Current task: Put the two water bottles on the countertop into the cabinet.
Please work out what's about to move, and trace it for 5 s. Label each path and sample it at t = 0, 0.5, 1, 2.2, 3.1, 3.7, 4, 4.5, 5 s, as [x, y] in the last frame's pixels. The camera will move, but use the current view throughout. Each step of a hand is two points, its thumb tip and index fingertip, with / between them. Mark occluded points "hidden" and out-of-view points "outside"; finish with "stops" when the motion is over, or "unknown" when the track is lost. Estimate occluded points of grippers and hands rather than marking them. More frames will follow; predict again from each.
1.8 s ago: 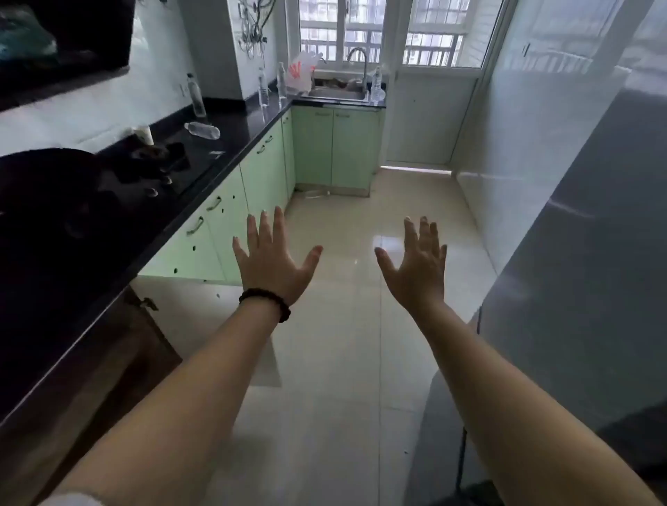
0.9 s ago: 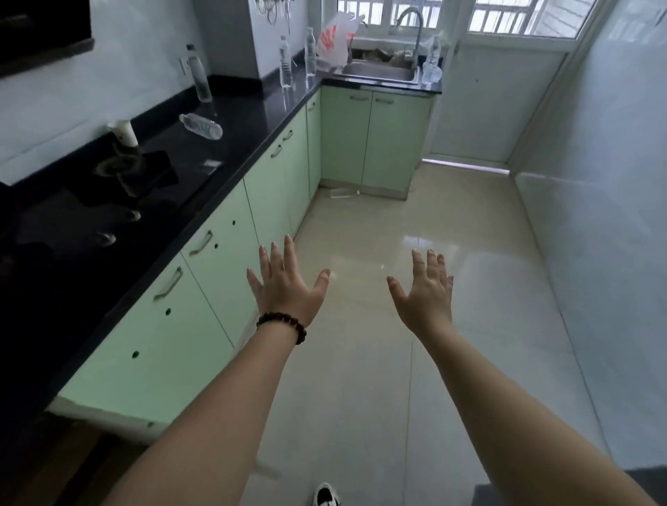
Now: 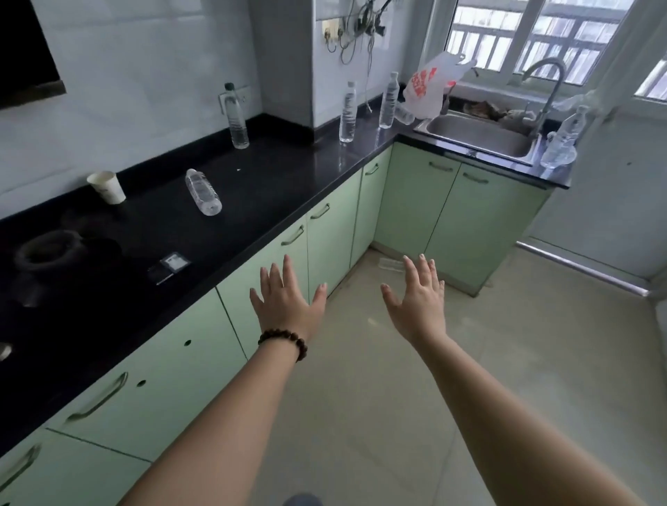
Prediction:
clear water bottle with white cap: [204, 193] [204, 193] [204, 193] [231, 145] [220, 172] [287, 310] [380, 445] outside hidden
clear water bottle with green cap: [236, 117] [236, 117] [236, 117] [236, 113] [222, 136] [241, 245] [277, 354] outside hidden
left hand: [320, 283]/[283, 255] [269, 205]/[234, 195] [229, 164]/[197, 158] [237, 139]/[222, 141] [223, 164]/[207, 171] [274, 296]/[274, 322] [357, 430]/[377, 479] outside unknown
right hand: [385, 283]/[409, 254] [327, 194]/[339, 174] [287, 152]/[293, 139] [235, 116]/[244, 99] [218, 136]/[214, 122] [252, 254]/[230, 236] [303, 369]/[260, 354] outside unknown

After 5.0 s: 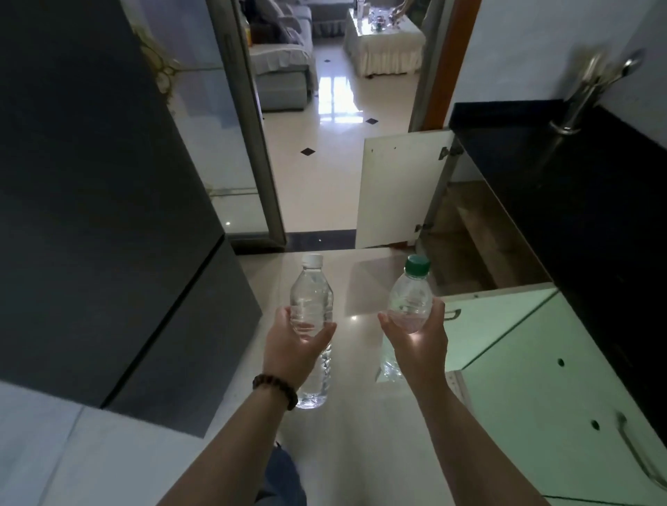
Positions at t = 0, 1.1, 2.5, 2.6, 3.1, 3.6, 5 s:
clear water bottle with white cap: [312, 331] [395, 193] [491, 232] [491, 232] [482, 205] [482, 205] hidden
clear water bottle with green cap: [405, 316] [427, 203] [497, 239] [496, 239] [490, 218] [490, 218] hidden
left hand: [334, 326]/[306, 315] [407, 199]/[403, 199] [490, 240]/[498, 234] [491, 239]/[500, 231] [458, 216]/[472, 211] [461, 192]/[485, 192] outside
right hand: [380, 312]/[415, 295] [421, 206]/[436, 216] [492, 237]/[508, 241] [491, 236]/[509, 240] [464, 224]/[483, 229] [454, 206]/[474, 216] outside

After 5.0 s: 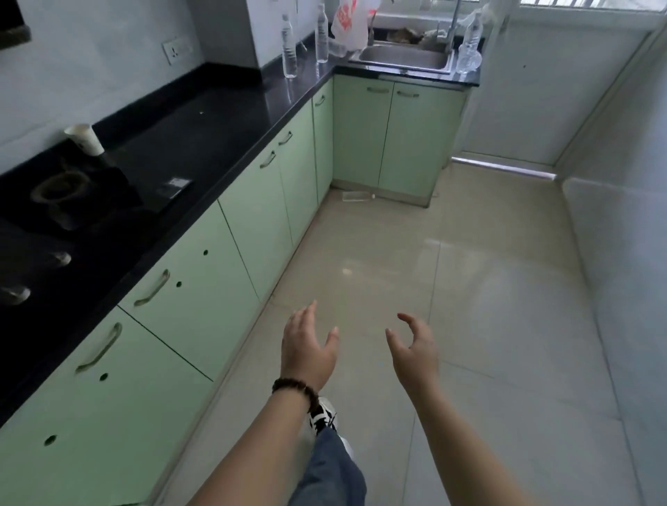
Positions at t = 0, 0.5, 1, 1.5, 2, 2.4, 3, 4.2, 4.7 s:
clear water bottle with green-marked white cap: [289, 47] [289, 47] [289, 47] [289, 47] [289, 47] [287, 45] [297, 38] [342, 140] [373, 233]
clear water bottle with white cap: [322, 34] [322, 34] [322, 34] [322, 34] [322, 34] [322, 34] [321, 33] [309, 114] [300, 210]
left hand: [333, 328]/[312, 301] [324, 176]/[309, 165] [333, 116]/[320, 108] [323, 73]/[309, 69] [304, 50]/[281, 46] [297, 48]/[285, 47] [306, 41]/[298, 38] [337, 133]/[346, 141] [358, 223]/[375, 233]
right hand: [388, 330]/[396, 313] [366, 178]/[373, 171] [365, 119]/[368, 114] [355, 79]/[357, 76] [334, 56]/[336, 53] [330, 51]/[334, 47] [315, 33]/[323, 26] [320, 117]/[302, 110] [319, 213]/[291, 206]

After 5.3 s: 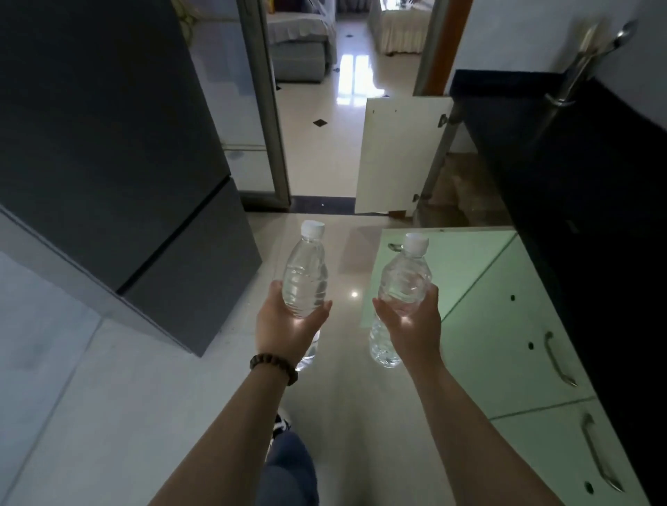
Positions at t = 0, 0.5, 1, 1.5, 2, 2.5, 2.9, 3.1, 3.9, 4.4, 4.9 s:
clear water bottle with green-marked white cap: [304, 293] [290, 151] [363, 135] [405, 115] [416, 128] [444, 175] [470, 182] [475, 184] [467, 149] [467, 149] hidden
clear water bottle with white cap: [399, 300] [342, 171] [399, 158] [429, 140] [427, 150] [456, 208] [494, 220] [492, 224] [478, 197] [478, 197] hidden
left hand: [328, 302]/[302, 294] [304, 159]/[288, 155] [370, 150]/[366, 137] [406, 130]/[403, 124] [417, 142]/[414, 140] [443, 184]/[446, 186] [478, 186]/[475, 186] [481, 192]/[478, 194] [456, 174]/[469, 173] [436, 143]/[461, 149] [379, 192]/[408, 211]
right hand: [373, 298]/[411, 284] [323, 165]/[350, 162] [388, 149]/[408, 155] [422, 134]/[437, 140] [425, 146]/[435, 155] [463, 200]/[468, 212] [496, 209]/[496, 220] [490, 217]/[493, 227] [462, 193]/[473, 202] [428, 157]/[435, 171] [315, 206]/[306, 223]

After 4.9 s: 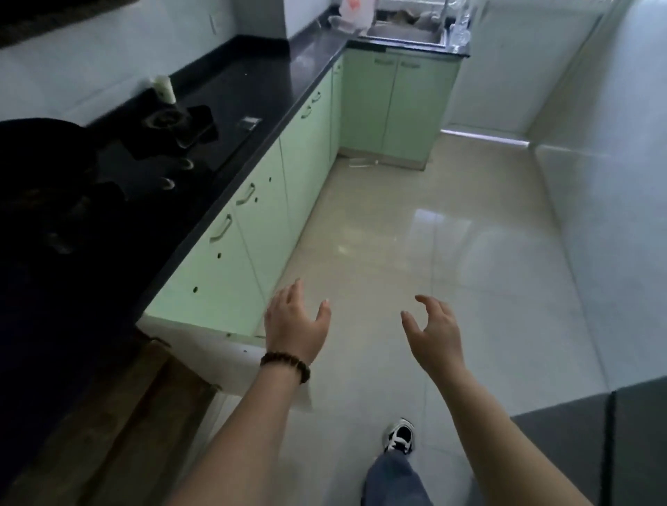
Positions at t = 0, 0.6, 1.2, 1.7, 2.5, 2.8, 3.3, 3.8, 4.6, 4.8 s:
clear water bottle with white cap: [343, 24] [343, 24] [343, 24] [343, 24] [343, 24] [343, 24] [341, 21] [382, 9] [481, 29] [485, 28]
left hand: [326, 299]/[298, 280] [412, 182]/[391, 169] [370, 102]/[357, 96] [366, 67]/[355, 62] [353, 25]/[344, 22] [344, 21]/[335, 19] [337, 22]/[328, 19] [366, 17]/[360, 15] [461, 19]/[450, 13] [468, 18]/[453, 15]
right hand: [405, 312]/[416, 297] [466, 194]/[472, 189] [408, 109]/[413, 107] [396, 73]/[400, 72] [375, 25]/[378, 24] [347, 6]/[357, 4] [340, 27]/[346, 23] [377, 13]/[385, 12] [473, 32]/[484, 33] [477, 32]/[487, 30]

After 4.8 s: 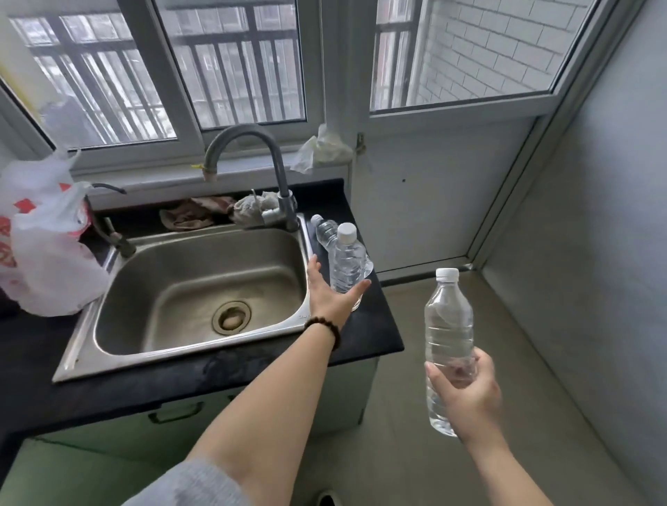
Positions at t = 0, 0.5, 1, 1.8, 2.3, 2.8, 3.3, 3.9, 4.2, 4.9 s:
clear water bottle with white cap: [449, 351] [427, 306] [388, 283] outside hidden hidden hidden hidden hidden hidden
clear water bottle with white cap: [347, 266] [345, 263] [310, 324] outside hidden hidden hidden hidden hidden hidden
left hand: [369, 283]/[318, 257] [365, 260]/[345, 250] [323, 303]/[306, 308] outside unknown
right hand: [429, 368]/[455, 350] [407, 321]/[432, 305] [374, 303]/[394, 281] outside unknown

